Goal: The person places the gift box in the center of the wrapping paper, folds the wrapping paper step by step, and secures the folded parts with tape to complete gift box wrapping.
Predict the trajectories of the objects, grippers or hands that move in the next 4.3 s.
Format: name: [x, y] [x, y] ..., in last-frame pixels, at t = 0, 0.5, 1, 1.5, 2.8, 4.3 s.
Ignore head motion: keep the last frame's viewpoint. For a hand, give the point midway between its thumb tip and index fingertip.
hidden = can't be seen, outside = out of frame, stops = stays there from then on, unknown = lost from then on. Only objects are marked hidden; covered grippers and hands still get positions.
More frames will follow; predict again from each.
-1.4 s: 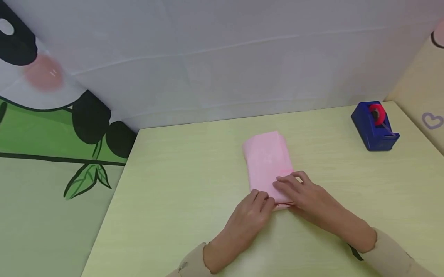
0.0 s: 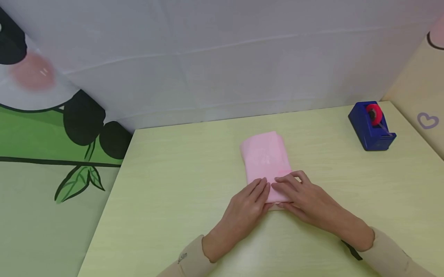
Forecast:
left hand: [264, 193] [264, 194] [264, 194] [264, 195] [264, 195] [262, 202]
right hand: [270, 194] [270, 194] [274, 193] [298, 171] [342, 142] [384, 143]

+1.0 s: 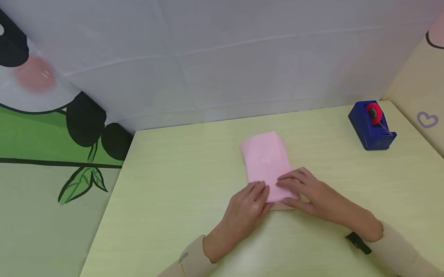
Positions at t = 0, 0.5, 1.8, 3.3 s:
right hand: [274, 192] [298, 171] [342, 141] [384, 142]

